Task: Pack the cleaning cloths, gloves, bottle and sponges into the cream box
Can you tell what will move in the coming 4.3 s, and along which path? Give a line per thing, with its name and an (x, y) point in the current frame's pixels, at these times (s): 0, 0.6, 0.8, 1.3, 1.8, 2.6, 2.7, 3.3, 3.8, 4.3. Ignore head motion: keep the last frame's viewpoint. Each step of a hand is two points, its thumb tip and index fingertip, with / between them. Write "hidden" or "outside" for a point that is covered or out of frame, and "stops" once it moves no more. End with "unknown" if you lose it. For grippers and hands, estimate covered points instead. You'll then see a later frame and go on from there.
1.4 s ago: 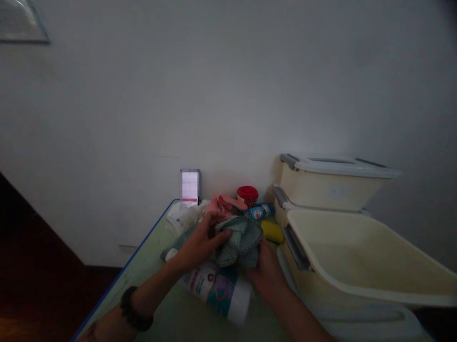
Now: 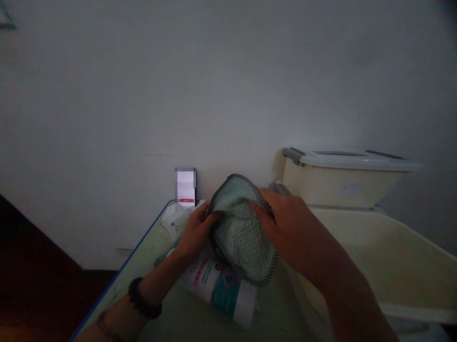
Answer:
green cleaning cloth: (241, 230) (263, 241) (270, 238) (268, 217) (231, 236) (269, 242) (258, 239) (239, 242) (242, 245) (242, 246)
left hand: (223, 212)/(224, 207) (214, 206)/(222, 205) (223, 213)/(226, 206) (219, 205)/(222, 205) (218, 207)/(221, 212) (215, 203)/(217, 206) (213, 202)/(213, 209) (226, 213)/(224, 216) (228, 220)/(230, 228) (224, 213)/(226, 224)
right hand: (254, 204)/(249, 211) (273, 194)/(267, 203) (277, 187)/(275, 205) (299, 182)/(290, 179) (237, 251)/(239, 217) (298, 192)/(282, 194) (284, 204)/(273, 206) (249, 234)/(242, 237) (237, 219)/(237, 210) (239, 220)/(237, 222)

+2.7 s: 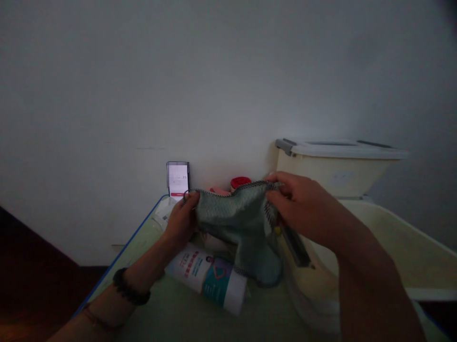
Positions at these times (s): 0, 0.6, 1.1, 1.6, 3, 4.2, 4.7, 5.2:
green cleaning cloth: (244, 226) (226, 230) (230, 234) (230, 234) (233, 209) (229, 208) (234, 210) (234, 211)
left hand: (203, 193)/(203, 200) (216, 204)/(215, 207) (217, 211)/(220, 219) (214, 204)/(216, 215) (210, 150)/(212, 154) (211, 160)/(214, 159) (220, 181)/(216, 175) (216, 182)/(208, 175)
right hand: (272, 193)/(262, 195) (238, 223)/(231, 225) (227, 209)/(227, 201) (228, 209)/(227, 212) (260, 179)/(260, 173) (254, 183)/(258, 195) (260, 183)/(262, 187) (269, 180)/(272, 180)

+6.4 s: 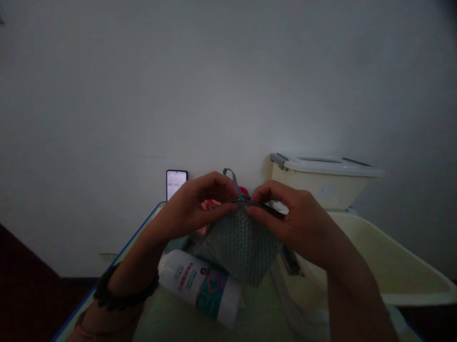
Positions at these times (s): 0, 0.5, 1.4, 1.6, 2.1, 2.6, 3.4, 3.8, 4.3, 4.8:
green cleaning cloth: (241, 242) (252, 245) (266, 231) (261, 212) (252, 205) (223, 198) (226, 237) (230, 236) (232, 218) (239, 226)
left hand: (235, 212)/(235, 199) (241, 223)/(237, 216) (232, 238)/(227, 239) (221, 220)/(218, 217) (202, 189)/(199, 188) (180, 173)/(176, 167) (225, 207)/(227, 201) (225, 214)/(222, 207) (207, 183)/(207, 181) (217, 183)/(218, 180)
right hand: (247, 210)/(250, 207) (255, 207)/(259, 210) (298, 190)/(287, 185) (311, 184)/(290, 175) (308, 194)/(295, 192) (280, 207)/(273, 207) (232, 218)/(234, 210) (247, 213)/(245, 213) (259, 204)/(263, 203) (253, 196)/(251, 187)

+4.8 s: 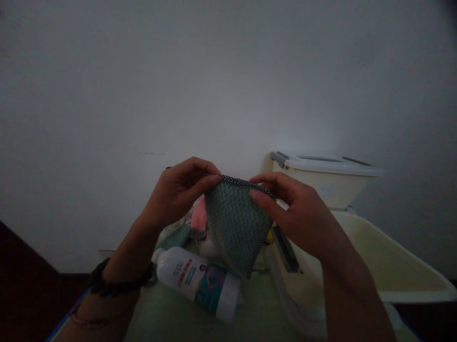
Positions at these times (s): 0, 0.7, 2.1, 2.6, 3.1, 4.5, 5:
green cleaning cloth: (239, 222) (233, 209) (194, 209) (226, 212) (239, 224) (226, 214) (229, 217)
left hand: (217, 180)/(218, 176) (223, 181)/(227, 174) unknown
right hand: (253, 193)/(251, 184) (255, 183)/(254, 177) (221, 217)/(226, 200) (258, 199)/(256, 191) (269, 211)/(265, 210) (263, 203)/(276, 214) (264, 219)/(283, 223)

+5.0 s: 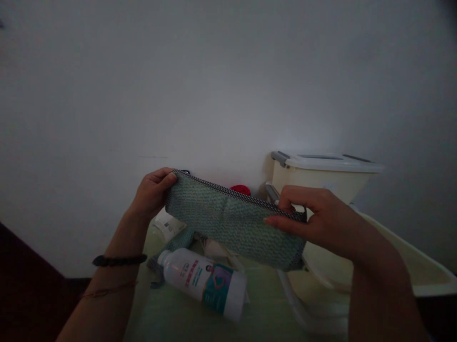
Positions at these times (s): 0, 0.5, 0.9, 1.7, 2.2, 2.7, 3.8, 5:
green cleaning cloth: (234, 219) (225, 208) (224, 204) (224, 227) (238, 230) (248, 228) (252, 223) (235, 224)
right hand: (268, 219)/(288, 223) (272, 212)/(277, 214) (274, 203)/(279, 197) (246, 228)/(243, 202) (251, 202)/(247, 202) (271, 196)/(276, 191) (260, 182)/(255, 176) (267, 212)/(260, 195)

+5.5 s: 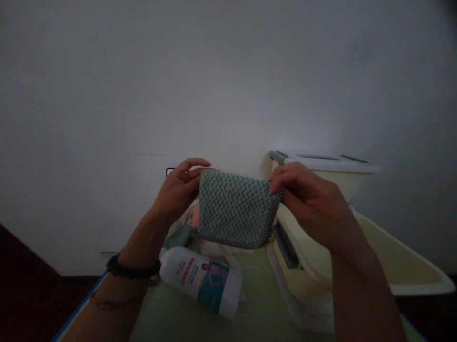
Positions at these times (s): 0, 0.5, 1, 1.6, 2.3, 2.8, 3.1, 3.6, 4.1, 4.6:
green cleaning cloth: (237, 209) (240, 205) (246, 204) (244, 208) (241, 229) (250, 229) (244, 235) (237, 235) (245, 234) (240, 236)
left hand: (214, 178)/(208, 172) (211, 176)/(205, 169) (215, 172)/(214, 183) (220, 181)/(216, 183) (238, 219)/(237, 204) (232, 218)/(234, 215) (230, 215)/(231, 210) (229, 215)/(229, 210) (224, 208)/(221, 206) (217, 204)/(216, 200)
right hand: (278, 192)/(273, 194) (279, 182)/(273, 166) (278, 183)/(270, 180) (276, 181)/(269, 176) (255, 198)/(250, 198) (257, 202)/(256, 191) (258, 208)/(261, 205) (260, 217)/(263, 211) (263, 214)/(273, 215) (265, 219)/(270, 222)

